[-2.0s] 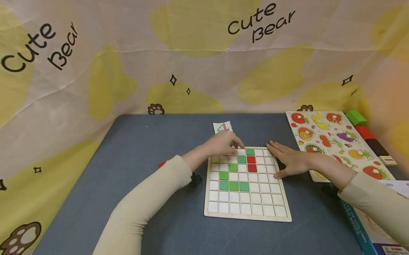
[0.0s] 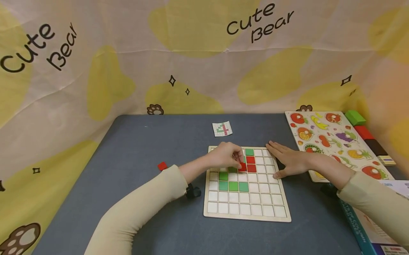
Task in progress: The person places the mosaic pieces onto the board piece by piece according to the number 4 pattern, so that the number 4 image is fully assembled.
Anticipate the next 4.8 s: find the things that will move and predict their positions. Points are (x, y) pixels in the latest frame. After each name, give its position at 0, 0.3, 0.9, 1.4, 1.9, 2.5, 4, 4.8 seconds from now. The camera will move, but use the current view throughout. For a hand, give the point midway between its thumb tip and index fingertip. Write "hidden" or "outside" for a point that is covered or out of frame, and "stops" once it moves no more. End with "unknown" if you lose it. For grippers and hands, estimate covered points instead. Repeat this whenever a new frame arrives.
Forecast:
red square mosaic tile: (242, 166) (252, 175) stops
red square mosaic tile: (162, 166) (162, 166) (162, 166) (162, 166) (162, 166) (169, 156) (255, 188) (254, 187)
left hand: (239, 166) (248, 173) (250, 175) (206, 159) (160, 166) (168, 156) (253, 186) (185, 168)

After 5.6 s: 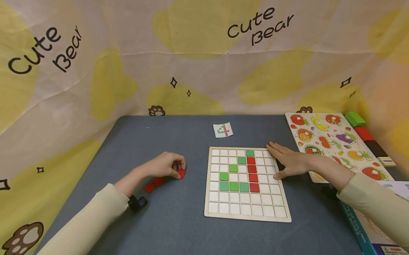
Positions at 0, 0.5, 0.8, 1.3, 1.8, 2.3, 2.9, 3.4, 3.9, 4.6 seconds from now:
red square mosaic tile: (181, 174) (227, 168) (251, 191) (256, 198) stops
red square mosaic tile: (158, 182) (158, 182) (158, 182) (158, 182) (158, 182) (158, 182) (157, 180) (203, 169) (253, 198) (257, 210)
left hand: (180, 175) (224, 168) (248, 189) (253, 196) (241, 185) (173, 174) (156, 180) (202, 168) (251, 195) (255, 210)

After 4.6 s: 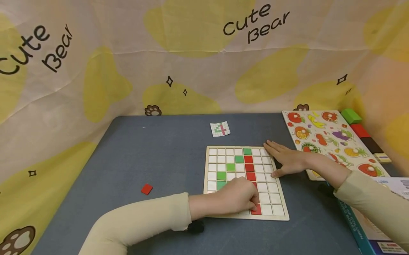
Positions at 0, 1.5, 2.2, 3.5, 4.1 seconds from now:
red square mosaic tile: (147, 189) (147, 189) (154, 175) (264, 184) (263, 186)
left hand: (253, 209) (148, 188) (153, 176) (262, 183) (260, 180)

